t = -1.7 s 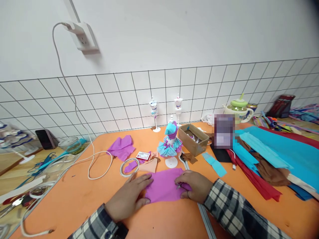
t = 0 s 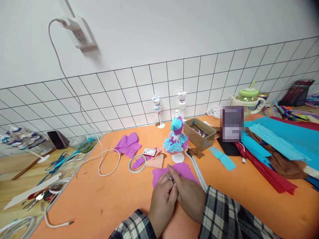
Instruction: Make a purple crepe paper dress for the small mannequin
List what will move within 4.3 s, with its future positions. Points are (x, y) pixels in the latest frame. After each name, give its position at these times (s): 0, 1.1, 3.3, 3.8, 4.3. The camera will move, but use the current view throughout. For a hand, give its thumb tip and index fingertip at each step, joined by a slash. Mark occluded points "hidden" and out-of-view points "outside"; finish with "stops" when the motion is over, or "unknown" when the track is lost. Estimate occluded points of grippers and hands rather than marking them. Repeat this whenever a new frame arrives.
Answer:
purple crepe paper sheet: (174, 173) (174, 173) (179, 183) (182, 186) (182, 184)
small metal scissors: (170, 178) (164, 178) (206, 172) stops
left hand: (176, 183)/(183, 182) (170, 183)/(177, 175) (170, 199)/(182, 195) (172, 195)/(180, 188) (162, 183)/(171, 180)
right hand: (177, 186)/(168, 167) (174, 191)/(164, 174) (227, 164)/(229, 160) (231, 184)/(223, 176) (245, 149)/(238, 149)

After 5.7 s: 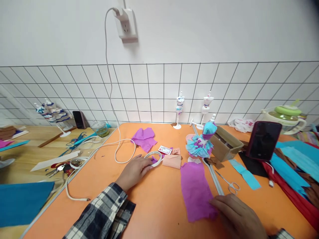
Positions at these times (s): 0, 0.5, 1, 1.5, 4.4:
white tape roll: (154, 159) (148, 149) (141, 159) (141, 160) (140, 161)
crumpled purple crepe paper offcut: (145, 139) (145, 139) (145, 139) (145, 139) (184, 136)
peach crepe paper piece: (172, 161) (172, 161) (150, 164) (165, 161) (165, 161)
left hand: (152, 166)/(156, 164) (145, 157)/(146, 157) (141, 164)/(143, 161) (160, 173)/(163, 167) (147, 162)/(141, 166)
right hand: (221, 210)/(210, 204) (176, 183)/(172, 173) (157, 167)/(155, 166) (167, 155)/(167, 147) (181, 150)/(179, 146)

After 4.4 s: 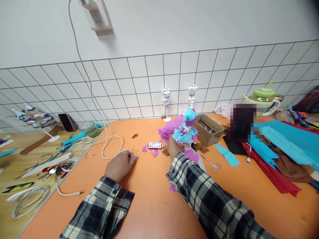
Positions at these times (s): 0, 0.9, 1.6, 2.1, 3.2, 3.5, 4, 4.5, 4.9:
purple crepe paper sheet: (191, 157) (191, 157) (191, 157) (191, 157) (191, 157) (191, 157) (191, 157) (181, 175) (187, 189)
white tape roll: (130, 155) hidden (125, 155) (125, 155) (125, 155) (130, 153) (125, 147) (141, 149) (167, 167)
crumpled purple crepe paper offcut: (172, 127) (130, 154) (149, 142) hidden (151, 140) stops
left hand: (137, 156)/(131, 160) (118, 144)/(125, 143) (150, 150)/(150, 148) (167, 135)/(171, 131) (148, 154)/(153, 153) (137, 159)/(135, 156) (126, 148)/(126, 153) (136, 158)/(139, 142) (158, 156)/(160, 165)
right hand: (170, 141)/(168, 138) (152, 153)/(151, 140) (155, 148)/(152, 143) (156, 147)/(155, 146) (156, 147)/(151, 144) (155, 150)/(151, 141) outside/(120, 238) (180, 185)/(181, 177) (186, 170)/(182, 165)

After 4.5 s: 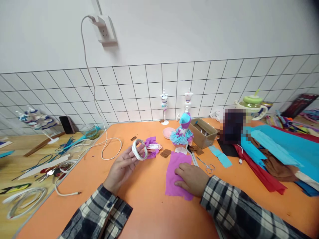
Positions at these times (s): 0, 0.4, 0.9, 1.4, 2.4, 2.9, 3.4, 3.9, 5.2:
purple crepe paper sheet: (177, 176) (182, 187) (189, 189) (178, 187) (182, 185) stops
white tape roll: (140, 150) (164, 167) (166, 160) (162, 160) (174, 178) (167, 171) (167, 176) (168, 176) hidden
left hand: (135, 158)/(138, 144) (155, 156)/(158, 165) (160, 175)/(165, 155) (164, 169)/(162, 153) (171, 186)/(179, 178) (168, 178)/(171, 177) (174, 183)/(169, 187) (172, 179)/(169, 186) unknown
right hand: (176, 185)/(177, 178) (182, 169)/(178, 166) (183, 169)/(180, 164) (175, 186)/(169, 176) (186, 167)/(179, 156) (181, 173)/(178, 171) (178, 182)/(178, 183) (177, 184)/(175, 186) (183, 172)/(180, 173)

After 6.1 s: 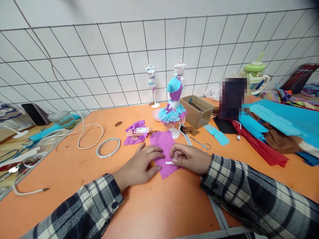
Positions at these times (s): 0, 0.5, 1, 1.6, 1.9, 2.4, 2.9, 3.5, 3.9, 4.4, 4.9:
left hand: (160, 168)/(165, 158) (163, 162)/(166, 160) (163, 167)/(165, 159) (166, 169)/(165, 158) (164, 169)/(165, 156) (163, 169)/(166, 156) (162, 168)/(165, 156) (162, 169)/(175, 166) (160, 169)/(174, 166) (154, 153)/(156, 149) (161, 159)/(153, 171)
right hand: (172, 161)/(171, 158) (172, 163)/(168, 163) (170, 166)/(165, 164) (170, 166)/(165, 164) (172, 166)/(167, 160) (174, 166)/(170, 157) (182, 160)/(175, 153) (184, 159)/(179, 153) (184, 159)/(178, 152) (172, 165)/(169, 163) (172, 158)/(170, 157)

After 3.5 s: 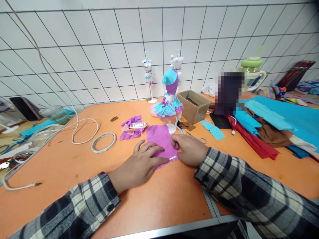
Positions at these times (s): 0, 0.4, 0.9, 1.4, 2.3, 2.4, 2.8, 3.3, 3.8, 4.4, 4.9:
purple crepe paper sheet: (162, 143) (162, 143) (159, 145) (159, 141) (156, 141) (156, 141) (156, 141) (158, 140) (158, 140) stops
left hand: (157, 163)/(170, 161) (155, 163)/(170, 161) (149, 148)/(152, 144) (156, 153)/(149, 165) (159, 156)/(161, 157) (158, 155)/(160, 160) (158, 156)/(158, 159) (157, 152)/(158, 158) (159, 158)/(159, 153) (159, 155)/(157, 147) (158, 154)/(147, 147)
right hand: (180, 153)/(174, 148) (180, 154)/(174, 147) (168, 159)/(165, 157) (168, 152)/(166, 152) (162, 151)/(161, 152) (162, 152)/(162, 153) (161, 155)/(161, 153) (162, 153)/(162, 154) (161, 156)/(161, 154) (160, 156)/(161, 156) (161, 153)/(160, 155)

